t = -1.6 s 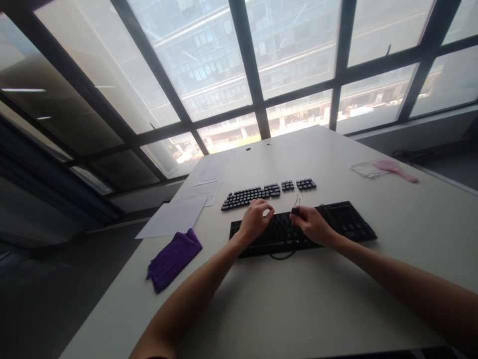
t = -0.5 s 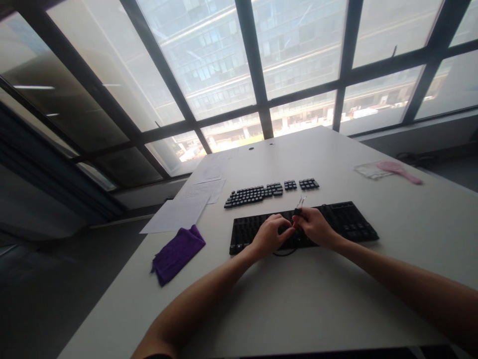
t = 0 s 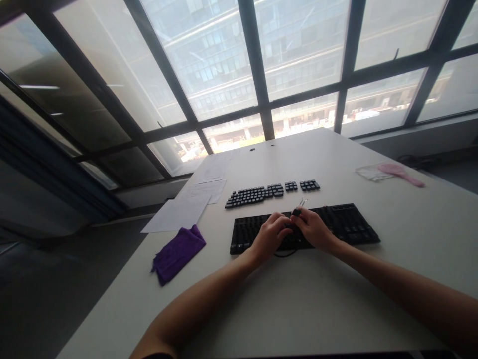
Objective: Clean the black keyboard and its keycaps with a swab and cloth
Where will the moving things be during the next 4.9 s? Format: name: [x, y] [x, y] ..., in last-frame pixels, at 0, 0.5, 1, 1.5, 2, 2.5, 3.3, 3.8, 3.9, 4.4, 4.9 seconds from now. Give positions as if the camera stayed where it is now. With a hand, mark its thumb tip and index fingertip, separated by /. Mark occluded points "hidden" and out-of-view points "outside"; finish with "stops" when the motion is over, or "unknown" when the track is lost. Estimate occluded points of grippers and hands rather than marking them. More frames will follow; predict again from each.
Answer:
small black keycap: hidden [292, 225] [276, 209] [266, 204] [261, 198] hidden hidden hidden hidden hidden hidden
small black keycap: hidden hidden hidden hidden hidden hidden hidden hidden [297, 226] [300, 227] [270, 202]
left hand: [291, 231]/[292, 225] [293, 230]/[296, 227] [279, 212]/[280, 207] [266, 205]/[269, 204] [267, 199]/[268, 196] [289, 226]/[293, 227] [300, 232]/[299, 229] [297, 230]/[296, 225] [297, 231]/[300, 225] [299, 231]/[302, 228] [272, 202]/[273, 201]

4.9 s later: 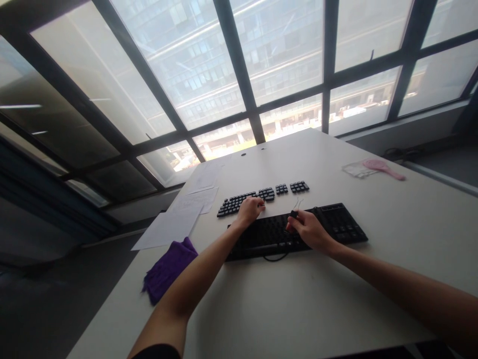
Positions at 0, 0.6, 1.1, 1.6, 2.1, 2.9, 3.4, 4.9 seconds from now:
wire keycap puller: [294, 214] [298, 208] [305, 207] [312, 214] [314, 217] stops
left hand: [264, 207]/[265, 206] [262, 203]/[262, 200] [296, 235]/[297, 232] [302, 241]/[300, 235] [301, 240]/[299, 233] [295, 232]/[298, 233] [289, 232]/[297, 231] [298, 238]/[298, 234]
right hand: [288, 218]/[290, 227] [291, 210]/[293, 219] [300, 214]/[306, 220] [306, 220]/[304, 218] [306, 223]/[307, 225] [309, 220]/[309, 227] [307, 222]/[307, 225] [309, 212]/[310, 220]

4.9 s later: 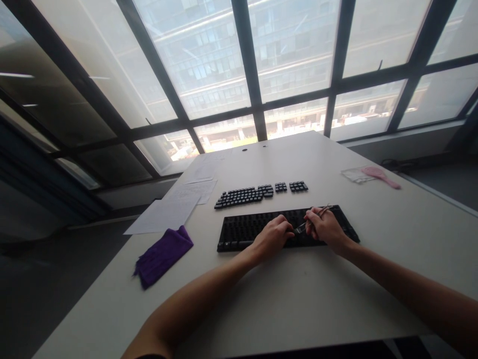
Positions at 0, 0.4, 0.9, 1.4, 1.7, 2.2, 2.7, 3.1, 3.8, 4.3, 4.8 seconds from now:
wire keycap puller: [314, 217] [315, 213] [314, 213] [314, 214] [313, 214] [313, 213] [313, 214] [313, 213] [333, 199] [323, 210] [319, 222]
black keycap: hidden [292, 231] [287, 221] [275, 208] [275, 208] [262, 194] [267, 199] [264, 199] hidden hidden hidden
left hand: [293, 235]/[294, 231] [293, 234]/[295, 231] [291, 225]/[292, 223] [277, 210]/[279, 205] [277, 210]/[279, 206] [266, 197]/[265, 196] [268, 200]/[270, 199] [267, 198]/[268, 198] [284, 204]/[286, 205] [305, 225]/[309, 226] [313, 232]/[316, 231]
right hand: [306, 211]/[307, 219] [309, 207]/[309, 213] [308, 208]/[308, 214] [307, 209]/[307, 215] [307, 209]/[307, 215] [306, 209]/[306, 215] [306, 208]/[305, 215] [306, 209]/[306, 215] [315, 200]/[317, 202] [315, 215]/[320, 222] [315, 226]/[314, 230]

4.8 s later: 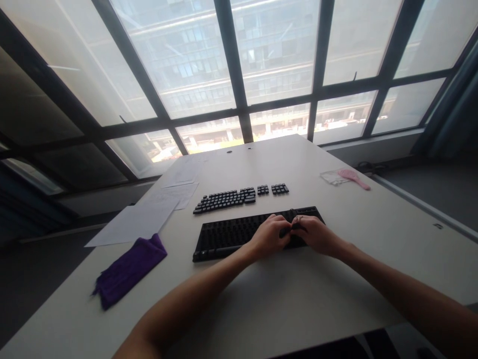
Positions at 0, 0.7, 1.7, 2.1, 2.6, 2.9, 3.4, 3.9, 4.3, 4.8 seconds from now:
wire keycap puller: [297, 225] [301, 216] [302, 212] [304, 212] [312, 205] [309, 209] [309, 220] [313, 212] [315, 209] [314, 208]
small black keycap: hidden [290, 225] [264, 200] stops
left hand: [290, 236]/[294, 234] [291, 233]/[291, 223] [265, 200]/[264, 198] [264, 200]/[263, 197] [290, 213]/[291, 212] [300, 224]/[303, 225] [301, 229]/[306, 229] [310, 234]/[309, 227] [304, 227]/[303, 220] [305, 227]/[310, 225]
right hand: [292, 230]/[292, 233] [292, 221]/[293, 223] [294, 215]/[296, 224] [295, 215]/[296, 224] [305, 212]/[308, 214] [305, 213]/[308, 221] [307, 226]/[307, 231] [309, 216]/[311, 222] [308, 212]/[309, 215] [309, 212]/[310, 217]

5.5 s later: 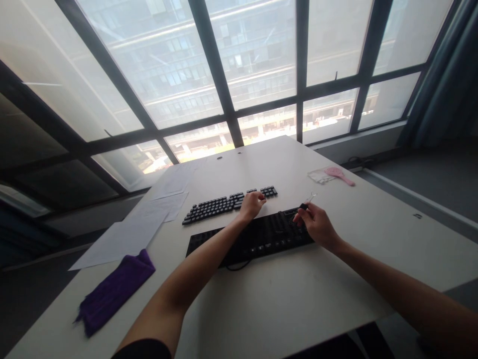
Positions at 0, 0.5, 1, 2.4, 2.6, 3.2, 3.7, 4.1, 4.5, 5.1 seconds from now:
wire keycap puller: [304, 206] [306, 204] [307, 204] [309, 211] [309, 211] [314, 205] stops
small black keycap: hidden hidden hidden [300, 224] [301, 223] [279, 201] [270, 197] stops
left hand: [265, 200]/[265, 198] [265, 200]/[264, 199] [279, 207]/[281, 208] [299, 230]/[299, 222] [300, 229]/[305, 226] [282, 204]/[284, 202] [271, 198]/[271, 197] stops
right hand: [298, 208]/[300, 215] [299, 206]/[301, 214] [302, 209]/[304, 216] [304, 216]/[303, 216] [304, 215]/[305, 219] [309, 208]/[310, 215] stops

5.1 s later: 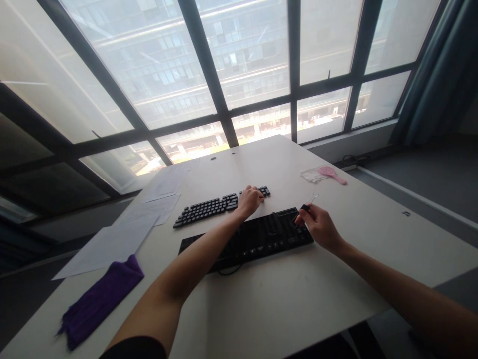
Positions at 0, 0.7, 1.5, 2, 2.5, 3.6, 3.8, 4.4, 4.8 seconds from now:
left hand: [263, 199]/[264, 199] [262, 199]/[262, 198] [258, 201]/[254, 202] [259, 202]/[255, 202] [258, 202]/[254, 202] [307, 239]/[302, 232] [305, 232]/[302, 228] [299, 230]/[305, 227] [296, 224]/[297, 220]
right hand: [299, 210]/[300, 218] [299, 211]/[301, 219] [301, 208]/[302, 216] [301, 209]/[302, 217] [301, 208]/[303, 216] [303, 223]/[303, 227] [303, 215]/[305, 221] stops

